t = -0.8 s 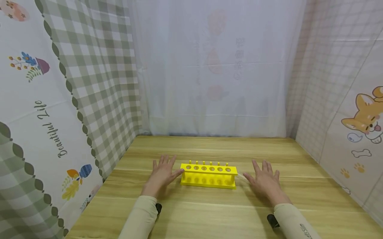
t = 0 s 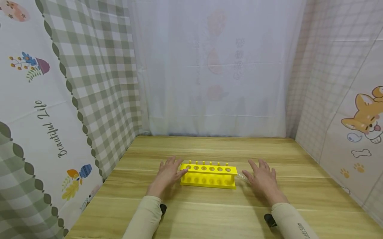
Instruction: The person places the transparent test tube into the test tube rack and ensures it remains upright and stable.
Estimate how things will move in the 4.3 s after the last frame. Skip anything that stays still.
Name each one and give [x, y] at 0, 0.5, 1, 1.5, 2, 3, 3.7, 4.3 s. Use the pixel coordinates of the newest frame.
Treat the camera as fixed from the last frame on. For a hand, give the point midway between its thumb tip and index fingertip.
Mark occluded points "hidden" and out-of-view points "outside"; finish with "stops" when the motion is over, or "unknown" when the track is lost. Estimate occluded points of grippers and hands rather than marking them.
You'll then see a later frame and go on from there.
transparent test tube: hidden hidden hidden hidden hidden [235, 161] [239, 138] [243, 129]
right hand: [251, 166] [249, 172] [246, 174] [244, 174] [244, 176] [246, 167] [247, 148] [248, 140]

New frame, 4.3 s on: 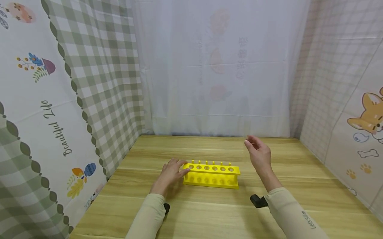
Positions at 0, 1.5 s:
transparent test tube: [246, 129] [237, 138]
right hand: [251, 139] [238, 150]

